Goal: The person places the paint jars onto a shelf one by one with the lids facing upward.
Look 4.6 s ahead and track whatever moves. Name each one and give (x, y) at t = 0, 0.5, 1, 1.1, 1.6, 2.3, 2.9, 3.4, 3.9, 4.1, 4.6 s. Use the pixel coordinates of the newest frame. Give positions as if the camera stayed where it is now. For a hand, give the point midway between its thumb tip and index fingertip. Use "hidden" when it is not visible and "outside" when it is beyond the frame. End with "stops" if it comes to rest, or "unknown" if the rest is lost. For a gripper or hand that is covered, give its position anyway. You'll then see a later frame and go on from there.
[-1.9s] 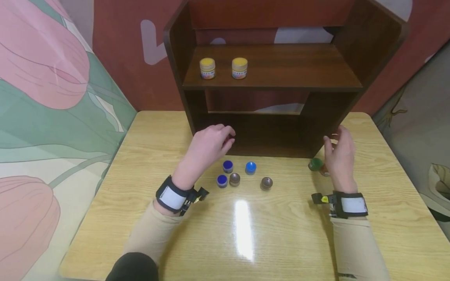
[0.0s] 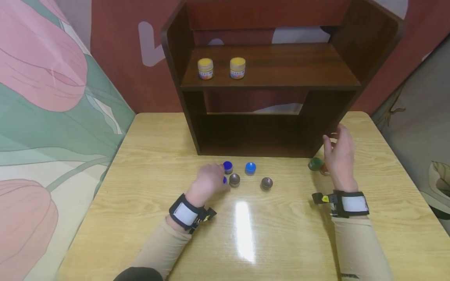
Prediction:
dark blue paint jar: (224, 181) (221, 175) (222, 177) (221, 178) (221, 178) (219, 178) (220, 177) (220, 177) (220, 176) (220, 175) (219, 167)
left hand: (227, 184) (224, 176) (224, 176) (223, 177) (222, 178) (222, 179) (223, 177) (223, 177) (222, 176) (222, 175) (223, 167)

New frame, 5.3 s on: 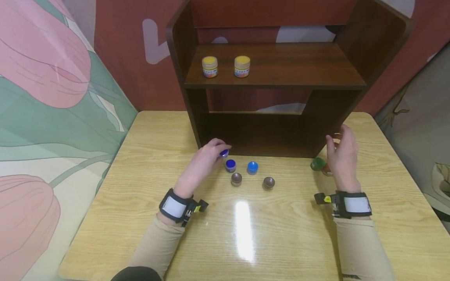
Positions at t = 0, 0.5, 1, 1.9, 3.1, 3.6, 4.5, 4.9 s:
dark blue paint jar: (224, 153) (225, 150) (226, 146) (229, 144) (244, 134) (257, 119) (266, 102) (269, 95)
left hand: (230, 154) (231, 150) (231, 146) (234, 144) (249, 133) (262, 119) (271, 101) (273, 94)

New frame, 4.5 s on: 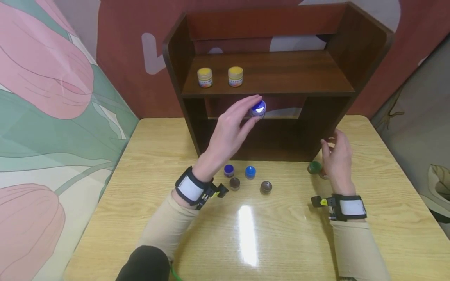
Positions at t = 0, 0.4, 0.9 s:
dark blue paint jar: (258, 109) (261, 102) (264, 96)
left hand: (263, 108) (265, 101) (268, 96)

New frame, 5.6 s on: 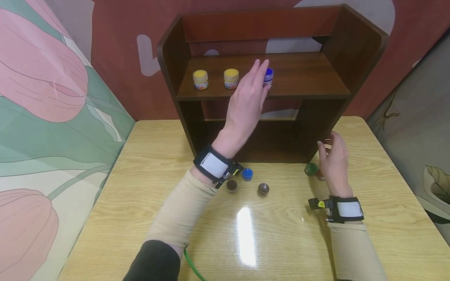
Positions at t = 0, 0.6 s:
left hand: (272, 74) (265, 95)

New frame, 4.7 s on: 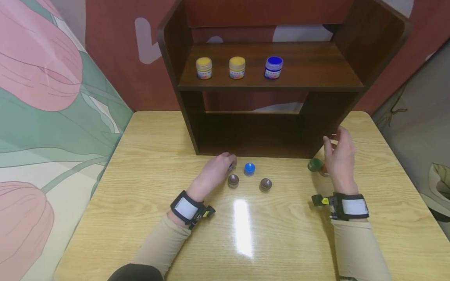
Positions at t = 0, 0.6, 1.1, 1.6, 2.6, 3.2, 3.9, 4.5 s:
dark blue paint jar: (230, 166) (229, 165) (229, 165) (230, 159) (232, 148) (235, 145) (250, 136) (260, 129)
left hand: (236, 167) (233, 165) (233, 164) (236, 158) (237, 147) (240, 144) (255, 136) (266, 129)

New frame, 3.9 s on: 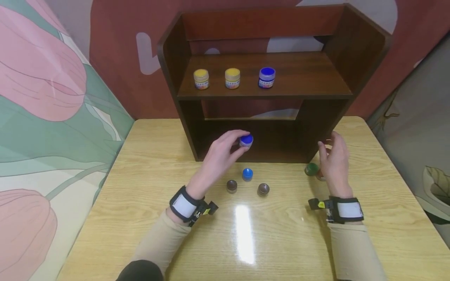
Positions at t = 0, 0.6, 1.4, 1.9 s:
dark blue paint jar: (246, 142) (255, 135) (268, 124) (281, 111)
left hand: (250, 141) (260, 135) (273, 124) (285, 111)

